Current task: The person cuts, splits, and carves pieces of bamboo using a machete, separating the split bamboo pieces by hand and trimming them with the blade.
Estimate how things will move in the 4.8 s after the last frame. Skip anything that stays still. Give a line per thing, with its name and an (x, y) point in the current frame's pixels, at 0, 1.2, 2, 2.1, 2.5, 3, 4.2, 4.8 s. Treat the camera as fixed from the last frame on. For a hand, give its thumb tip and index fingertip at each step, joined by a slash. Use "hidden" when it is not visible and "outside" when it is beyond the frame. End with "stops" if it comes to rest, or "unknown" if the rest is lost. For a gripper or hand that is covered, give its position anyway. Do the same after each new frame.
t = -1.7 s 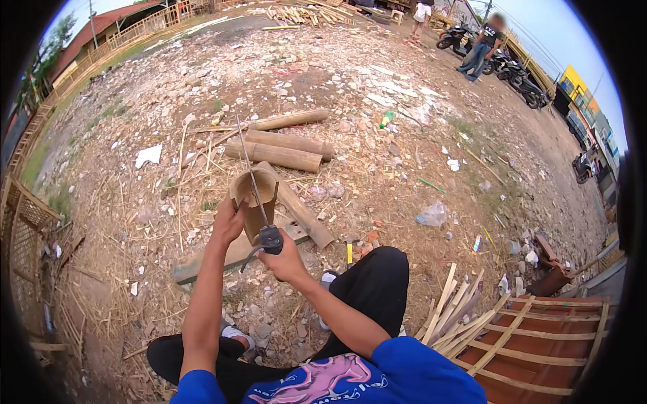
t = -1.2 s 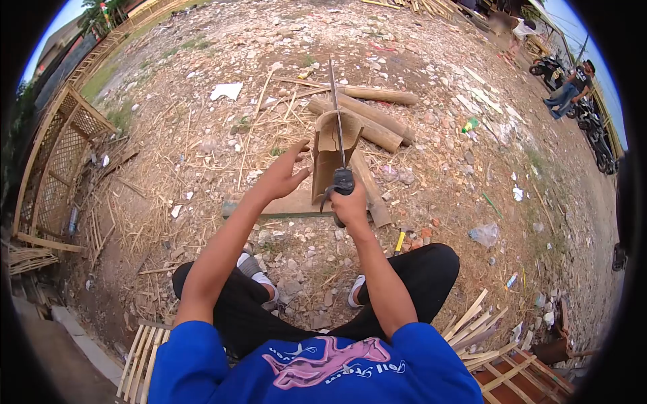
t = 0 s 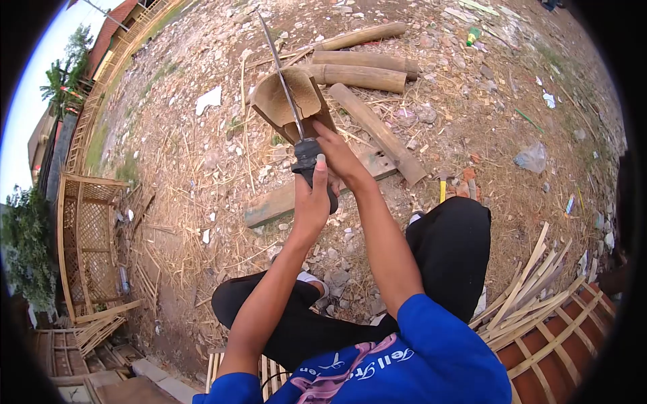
machete with black handle: (295, 116) (292, 103) (298, 111) (296, 112) (300, 115) (305, 116) (323, 130) (318, 140)
split bamboo section: (295, 113) (304, 111) (301, 113) (298, 112) (301, 115) (298, 117) (320, 141) (317, 150)
left hand: (318, 158)/(326, 168) (305, 131)/(323, 143) (318, 159)/(332, 163) (311, 159)/(327, 165) (318, 154)/(333, 165) (286, 167)/(325, 153) (313, 135)/(301, 125) (315, 144)/(298, 117)
right hand: (315, 139)/(312, 125) (328, 138)/(304, 98) (263, 225)/(278, 201) (340, 263)/(352, 226) (372, 176)/(385, 165) (314, 178)/(330, 159) (339, 200)/(352, 177) (319, 199)/(334, 192)

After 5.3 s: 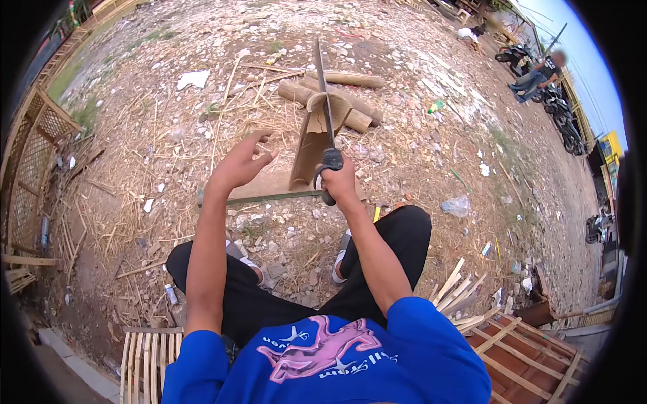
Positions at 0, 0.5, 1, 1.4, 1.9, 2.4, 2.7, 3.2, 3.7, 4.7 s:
machete with black handle: (329, 123) (329, 124) (328, 124) (327, 121) (327, 121) (328, 120) (327, 121) (327, 117) (323, 118) (320, 109)
split bamboo section: (317, 139) (320, 135) (324, 130) (323, 126) (322, 127) (323, 125) (323, 126) (315, 129) (316, 131) (316, 120)
left hand: (277, 152)/(269, 131) (287, 180)/(280, 159) (296, 190)/(291, 170) (297, 190)/(292, 169) (298, 189)/(293, 170) (300, 188)/(295, 169) (300, 189)/(293, 171) (294, 195)/(291, 174) (291, 202)/(287, 181) (295, 174)/(298, 160)
right hand: (318, 166)/(324, 162) (321, 165)/(329, 160) (319, 164)/(326, 157) (317, 162)/(325, 155) (315, 160)/(325, 156) (316, 159)/(326, 155) (316, 159)/(325, 155) (315, 160)/(323, 158) (311, 158)/(319, 153) (311, 151)/(316, 143)

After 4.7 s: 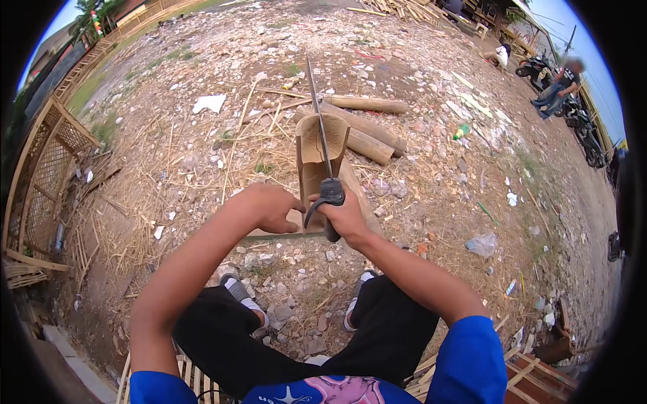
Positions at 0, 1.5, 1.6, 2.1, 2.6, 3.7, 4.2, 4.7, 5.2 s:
machete with black handle: (325, 151) (332, 189) (334, 195) (336, 208) (339, 192) (422, 80) (326, 169) (334, 162) (415, 122)
split bamboo section: (319, 165) (324, 200) (325, 207) (324, 207) (330, 193) (326, 128) (305, 176) (309, 175) (339, 131)
left hand: (292, 232)/(298, 213) (288, 268)/(281, 240) (295, 247)/(284, 221) (315, 212)/(307, 191) (314, 189)/(311, 175) (194, 190)/(177, 162) (204, 192)/(193, 163) (219, 199)/(213, 173) (200, 214)/(194, 182)
right hand: (313, 204)/(320, 192) (320, 246)/(332, 236) (321, 255)/(334, 244) (331, 269)/(342, 252) (327, 253)/(339, 243) (407, 161)/(403, 153) (324, 218)/(330, 210) (335, 208)/(338, 196) (404, 197)/(403, 189)

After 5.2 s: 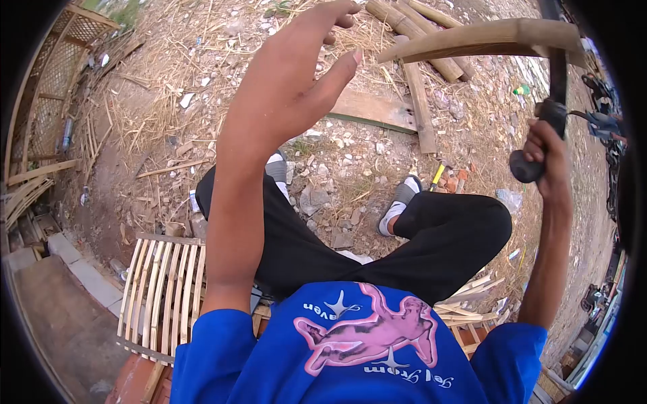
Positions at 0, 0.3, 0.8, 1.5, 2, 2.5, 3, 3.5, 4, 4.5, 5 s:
machete with black handle: (557, 81) (450, 103) (452, 74) (439, 34) (440, 29) (442, 32) (467, 73) (468, 84) (458, 72) (488, 46) (436, 50)
split bamboo section: (485, 40) (420, 82) (428, 59) (423, 37) (418, 33) (422, 38) (447, 73) (449, 80) (441, 60) (463, 28) (410, 46)
left hand: (354, 51)/(350, 10) (335, 48)/(330, 4) (362, 81)/(367, 47) (372, 104)/(382, 74) (365, 111)/(371, 81) (381, 135)/(387, 110) (392, 149)/(401, 122) (397, 160)/(405, 133) (385, 183)/(391, 154) (388, 189)/(393, 161) (390, 200)/(404, 170)
right hand: (527, 130)/(523, 122) (442, 147)/(446, 144) (443, 103)/(450, 95) (430, 63)/(441, 57) (434, 55)/(443, 52) (441, 57)/(450, 56) (469, 110)/(477, 103) (461, 129)/(464, 125) (453, 112)/(459, 103) (481, 88)/(487, 81) (436, 88)/(443, 87)

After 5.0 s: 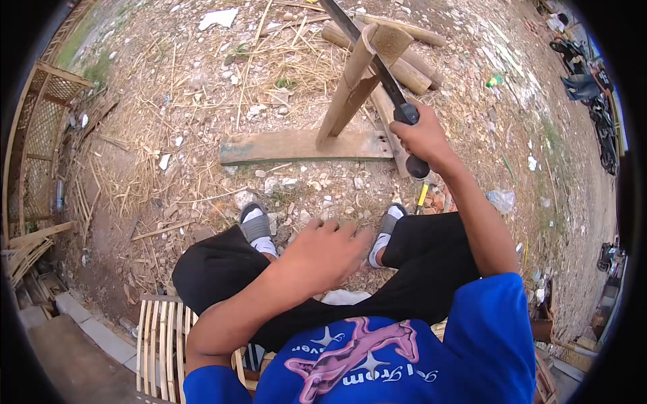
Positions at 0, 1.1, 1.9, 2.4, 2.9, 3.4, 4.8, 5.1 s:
machete with black handle: (387, 81) (387, 76) (549, 62) (374, 79) (387, 98) (372, 122) (378, 130) (386, 151)
split bamboo section: (359, 83) (350, 76) (390, 34) (347, 77) (356, 87) (369, 97) (398, 112) (411, 126)
left hand: (356, 262)/(366, 229) (354, 290)/(375, 256) (344, 294)/(358, 270) (345, 289)/(367, 251) (355, 243)/(353, 206) (352, 50)/(347, 34) (377, 68)/(393, 52) (394, 101)/(409, 79)
right hand: (394, 124)/(402, 120) (395, 115)/(401, 113) (520, 49)/(523, 49) (384, 113)/(390, 112) (386, 132)/(403, 125) (358, 162)/(375, 146) (368, 178)/(372, 165) (377, 194)/(379, 182)

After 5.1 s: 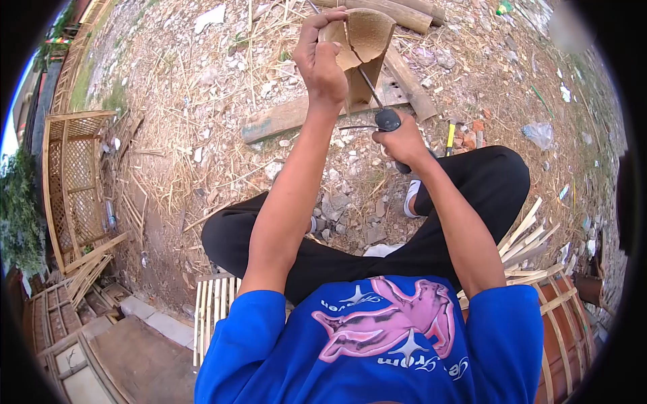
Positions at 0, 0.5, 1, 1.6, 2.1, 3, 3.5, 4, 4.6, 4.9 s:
machete with black handle: (372, 91) (354, 90) (357, 89) (356, 95) (356, 95) (364, 108) (347, 117) (355, 128) (328, 151) (328, 151)
split bamboo section: (360, 56) (355, 59) (362, 51) (355, 48) (344, 59) (356, 66) (339, 62) (352, 76) (262, 84) (218, 92)
split bamboo strip: hidden hidden hidden hidden hidden hidden hidden hidden (447, 72) (468, 59)
left hand: (328, 39)/(340, 13) (311, 43)/(323, 16) (323, 33)/(338, 6) (326, 33)/(329, 13) (309, 40)/(319, 17) (333, 38)/(333, 28) (324, 63)/(326, 48) (326, 124)/(349, 83) (192, 96)/(188, 74) (148, 113)/(137, 98)
right hand: (372, 136)/(375, 124) (370, 134)/(370, 118) (377, 131)/(374, 115) (349, 128)/(356, 114) (340, 134)/(350, 123) (369, 158)/(385, 135) (352, 75)/(338, 40) (383, 113)/(348, 68) (506, 51)/(500, 30) (523, 43)/(520, 25)

